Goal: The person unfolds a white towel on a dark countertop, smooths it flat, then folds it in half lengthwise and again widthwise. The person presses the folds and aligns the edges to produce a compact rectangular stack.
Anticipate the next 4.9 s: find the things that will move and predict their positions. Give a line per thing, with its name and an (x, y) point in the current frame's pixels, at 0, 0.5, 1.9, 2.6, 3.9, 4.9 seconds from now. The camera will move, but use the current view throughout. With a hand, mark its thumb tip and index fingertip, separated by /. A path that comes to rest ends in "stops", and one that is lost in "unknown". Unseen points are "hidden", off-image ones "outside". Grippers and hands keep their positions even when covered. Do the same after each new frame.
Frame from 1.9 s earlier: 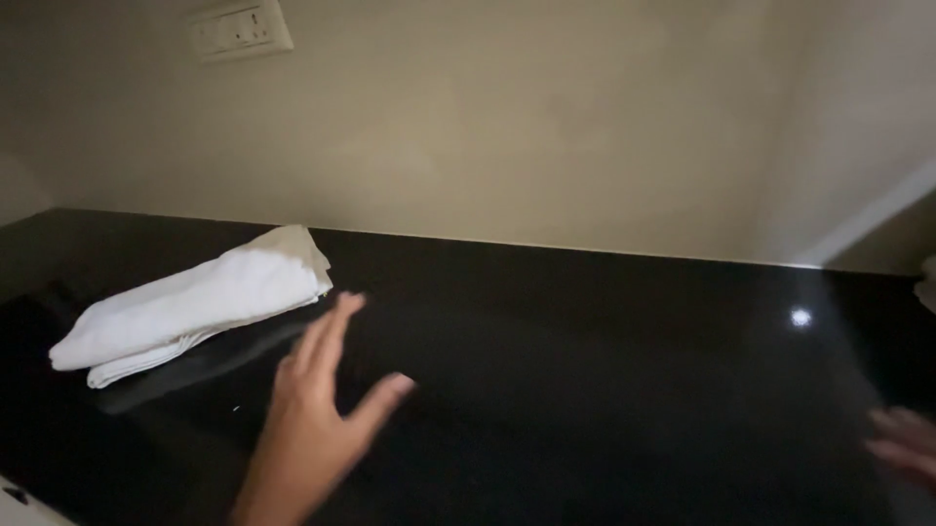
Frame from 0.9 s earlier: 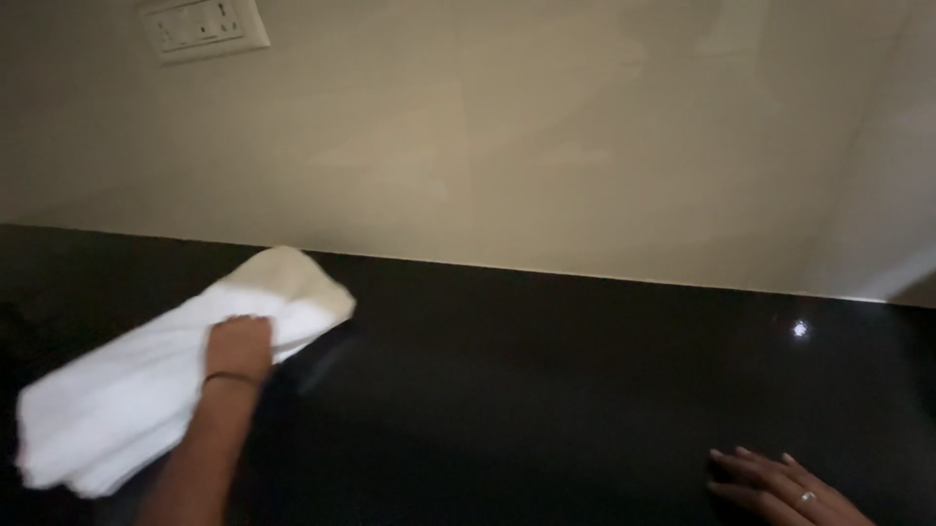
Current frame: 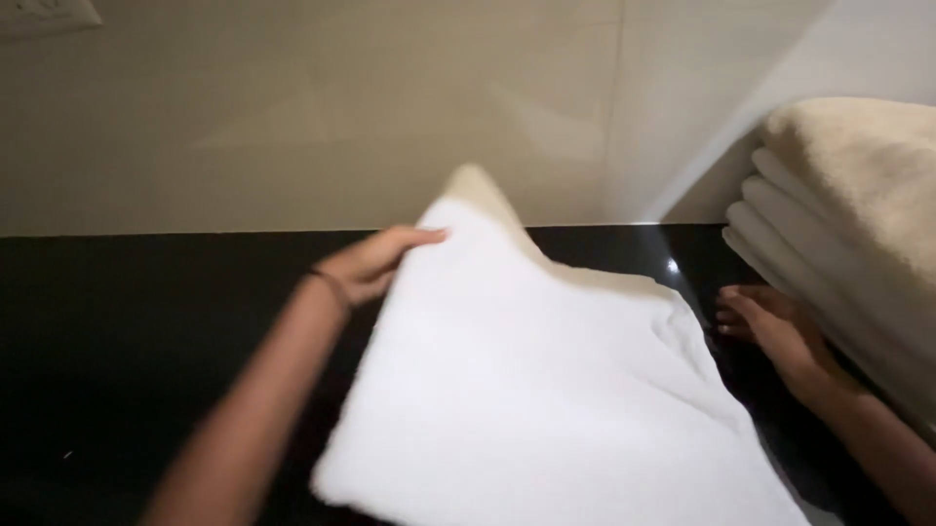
white towel: (541, 387) (542, 402) (553, 400) (574, 365) (522, 362) (518, 366)
left hand: (447, 238)/(460, 258) (584, 367)/(552, 337) (580, 270)/(595, 278) (245, 258)/(247, 267) (238, 289)/(234, 297) (524, 367)/(489, 310)
right hand: (727, 295)/(719, 293) (727, 301)/(719, 300) (656, 366)/(655, 353) (727, 334)/(737, 318) (747, 326)/(775, 314) (625, 373)/(632, 325)

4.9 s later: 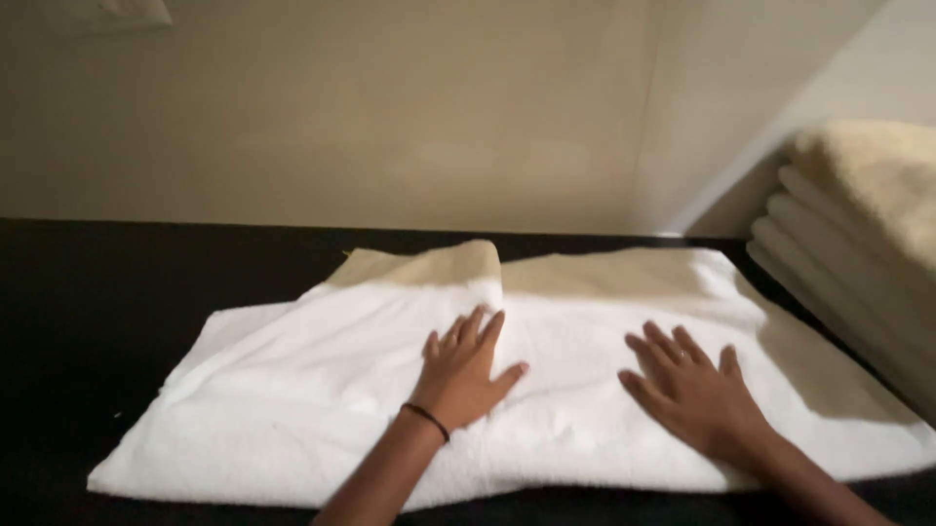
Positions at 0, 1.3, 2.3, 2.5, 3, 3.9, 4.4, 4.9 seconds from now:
white towel: (519, 373) (498, 365) (506, 361) (507, 362) (505, 364) (495, 359) (497, 360) (511, 366)
left hand: (527, 375)/(494, 319) (436, 349)/(415, 324) (434, 346)/(420, 318) (469, 373)/(456, 346) (428, 356)/(410, 357) (365, 339)/(359, 324) (531, 432)/(515, 380) (485, 388)/(472, 356)
right hand: (626, 384)/(634, 338) (648, 366)/(658, 332) (642, 361)/(654, 332) (630, 351)/(653, 345) (639, 353)/(660, 348) (674, 344)/(688, 320) (588, 401)/(592, 365) (661, 362)/(671, 332)

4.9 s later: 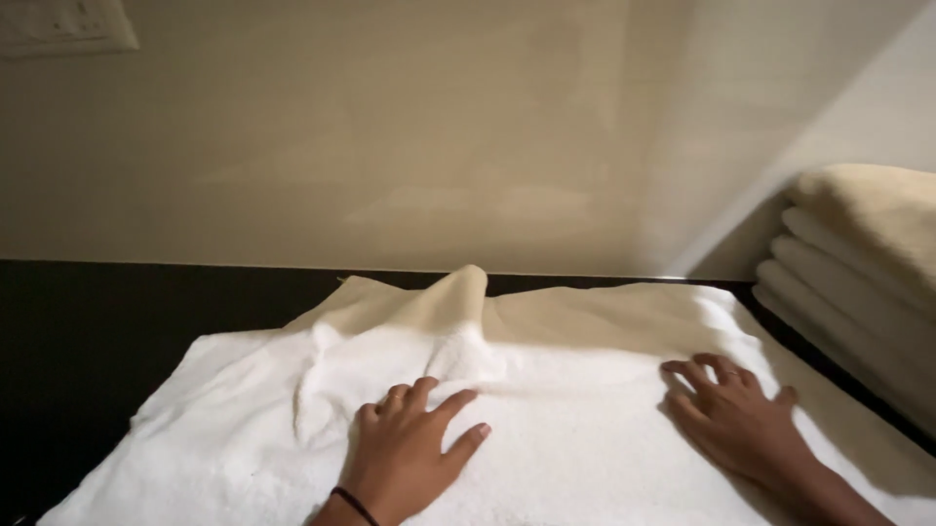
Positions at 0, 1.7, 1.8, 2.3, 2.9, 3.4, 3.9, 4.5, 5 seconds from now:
white towel: (512, 412) (517, 393) (513, 393) (515, 398) (508, 397) stops
left hand: (487, 439)/(471, 401) (682, 375)/(667, 352) (723, 409)/(704, 375) (750, 433)/(734, 395) (797, 482)/(740, 417) (739, 444)/(753, 452) (754, 424)/(747, 400) (735, 416)/(735, 391) (709, 403)/(701, 394)

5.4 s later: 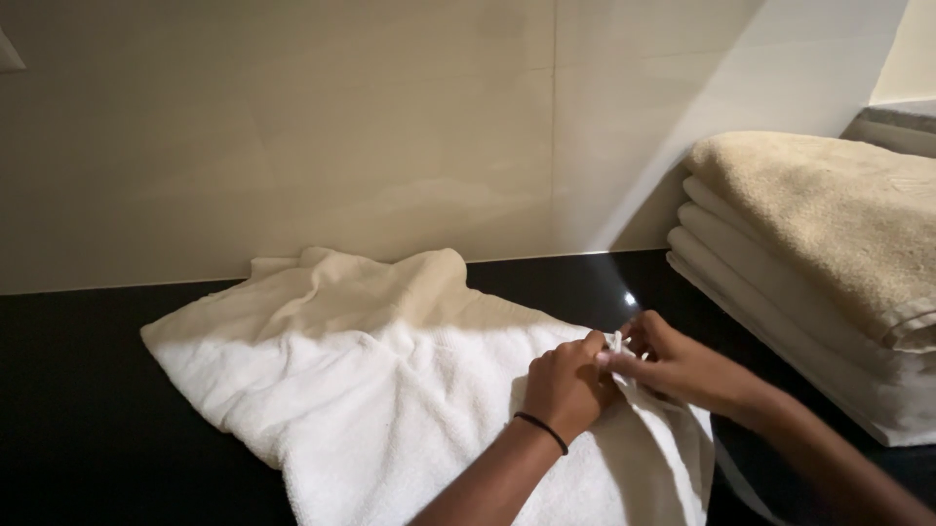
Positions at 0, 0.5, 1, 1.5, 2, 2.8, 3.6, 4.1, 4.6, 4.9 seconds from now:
white towel: (436, 392) (435, 394) (438, 392) (468, 419) (411, 456) (412, 442) (409, 432) (417, 433) (431, 435) (427, 422)
left hand: (606, 367)/(599, 359) (606, 328)/(601, 368) (594, 344)/(583, 368) (400, 336)/(419, 348) outside (287, 375)/(242, 382) (353, 378)/(330, 347) (446, 491)/(422, 438) (387, 391)/(381, 365) (286, 363)/(269, 345)
right hand: (604, 357)/(623, 347) (626, 352)/(618, 332) (617, 354)/(620, 349) (627, 366)/(623, 340) (706, 391)/(698, 368) (506, 360)/(492, 340) (503, 381)/(496, 339) (550, 470)/(565, 434) (550, 350)/(565, 318) (580, 316)/(599, 296)

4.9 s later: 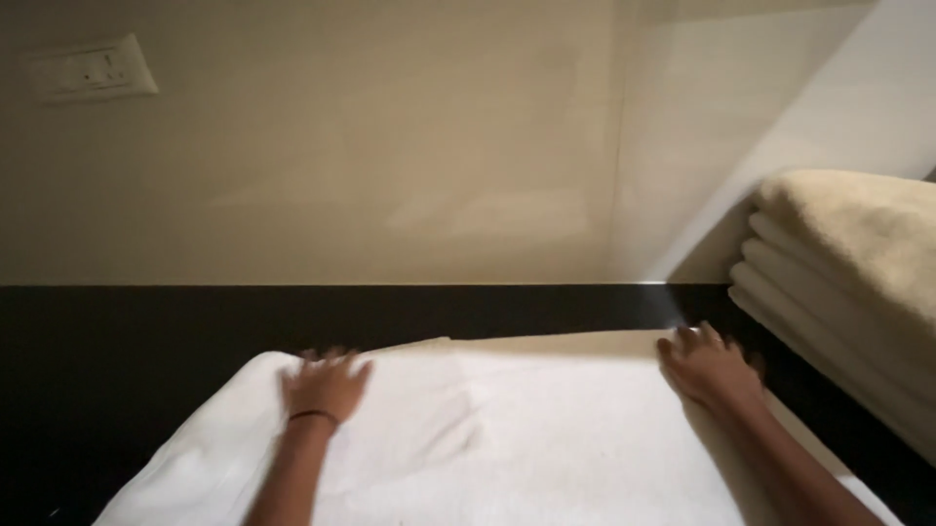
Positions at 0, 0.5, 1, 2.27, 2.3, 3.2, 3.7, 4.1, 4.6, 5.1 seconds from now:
white towel: (500, 438) (483, 436) (481, 423) (479, 433) (479, 434) (467, 444) (473, 442) (472, 443) (473, 444) (470, 433)
left hand: (370, 367)/(355, 349) (237, 393)/(191, 410) (202, 376)/(176, 381) (268, 393)/(212, 391) (265, 395)/(203, 393) (201, 371)/(191, 379) (280, 397)/(262, 402) (235, 381)/(205, 373) (228, 396)/(203, 394) (203, 376)/(194, 374)
right hand: (663, 344)/(683, 324) (704, 339)/(700, 324) (737, 328)/(728, 318) (715, 347)/(713, 341) (716, 347)/(714, 341) (712, 341)/(710, 334) (725, 345)/(711, 333) (724, 347)/(712, 335) (723, 347)/(715, 339) (732, 319)/(718, 311)

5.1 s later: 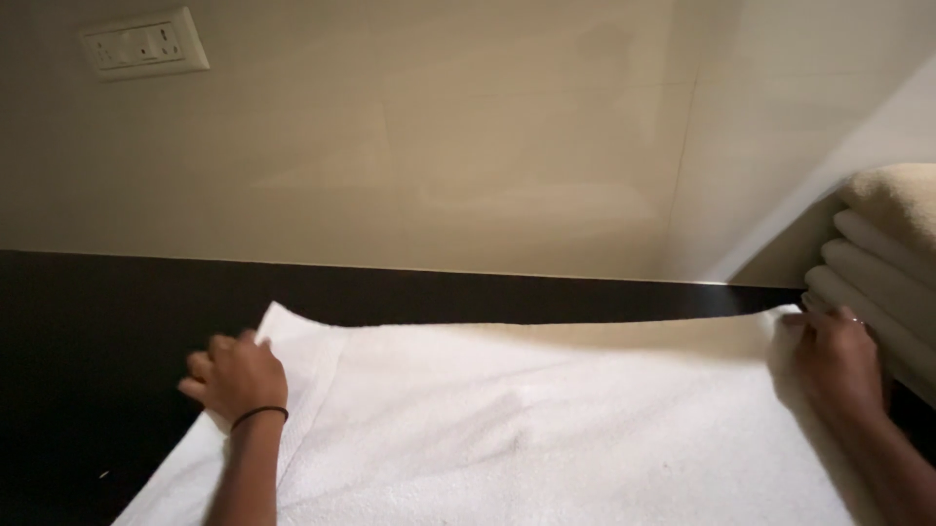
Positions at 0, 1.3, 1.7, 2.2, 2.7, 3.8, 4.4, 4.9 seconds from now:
left hand: (265, 349)/(256, 346) (513, 380)/(491, 349) (524, 390)/(518, 368) (420, 364)/(404, 339) (335, 361)/(289, 356) (552, 419)/(539, 374) (556, 412)/(539, 372) (556, 412)/(539, 375)
right hand: (812, 330)/(795, 321) (625, 369)/(628, 339) (671, 364)/(687, 332) (670, 363)/(686, 333) (667, 361)/(683, 331) (543, 405)/(544, 369) (556, 399)/(549, 368) (602, 374)/(602, 346)

